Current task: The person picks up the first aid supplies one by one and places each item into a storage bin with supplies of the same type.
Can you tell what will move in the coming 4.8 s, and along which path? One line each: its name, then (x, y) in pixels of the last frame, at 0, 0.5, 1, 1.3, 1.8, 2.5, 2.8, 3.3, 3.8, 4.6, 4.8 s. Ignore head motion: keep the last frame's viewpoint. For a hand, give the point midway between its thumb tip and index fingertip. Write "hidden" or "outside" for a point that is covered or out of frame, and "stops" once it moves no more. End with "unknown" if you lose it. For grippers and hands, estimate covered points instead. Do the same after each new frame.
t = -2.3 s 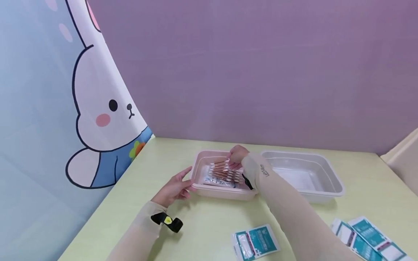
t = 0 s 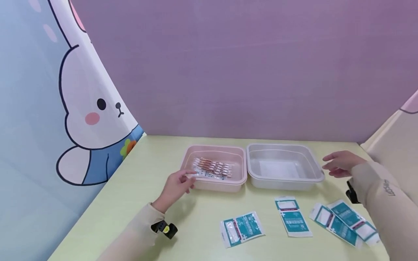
teal and white dressing packet: (242, 229) (242, 229) (242, 229) (243, 227) (242, 221) (249, 211) (250, 189) (258, 167) (265, 155) (266, 158) (268, 158)
left hand: (194, 177) (226, 206) (225, 223) (226, 222) (224, 222) (233, 214) (235, 195) (244, 171) (252, 159) (258, 157) (260, 155)

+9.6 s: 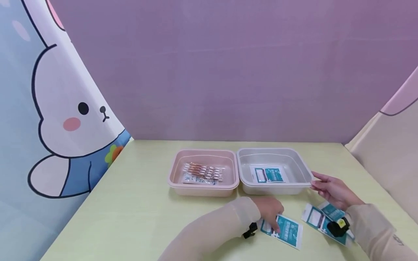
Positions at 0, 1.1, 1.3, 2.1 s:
teal and white dressing packet: (281, 229) (272, 205) (273, 192) (264, 168)
left hand: (278, 226) (264, 196) (264, 185) (256, 161)

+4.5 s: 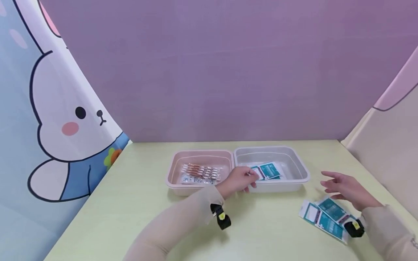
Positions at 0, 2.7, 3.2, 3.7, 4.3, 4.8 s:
teal and white dressing packet: (339, 215) hidden (340, 181) (322, 168) (287, 161) (267, 159)
left hand: (258, 178) (245, 182) (247, 183) stops

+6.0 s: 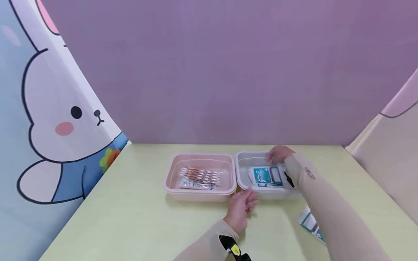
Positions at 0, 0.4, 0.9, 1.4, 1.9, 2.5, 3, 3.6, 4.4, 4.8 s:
teal and white dressing packet: (313, 227) (313, 227) (313, 227) (313, 227) (313, 227) (313, 227) (322, 234) (321, 235) (313, 231) (308, 226)
right hand: (269, 164) (275, 165) (284, 174) (294, 182) (305, 198) (317, 214) (315, 220) (314, 221) (308, 218) (301, 214)

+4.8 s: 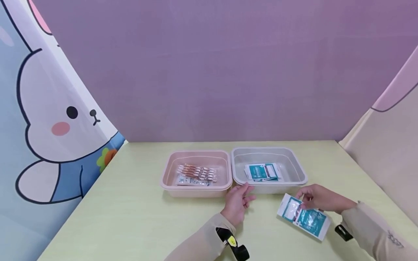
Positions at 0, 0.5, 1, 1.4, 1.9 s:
teal and white dressing packet: (304, 217) (295, 197) (287, 179) (278, 169) (266, 163)
right hand: (298, 206) (287, 187) (280, 170) (272, 161) (258, 156)

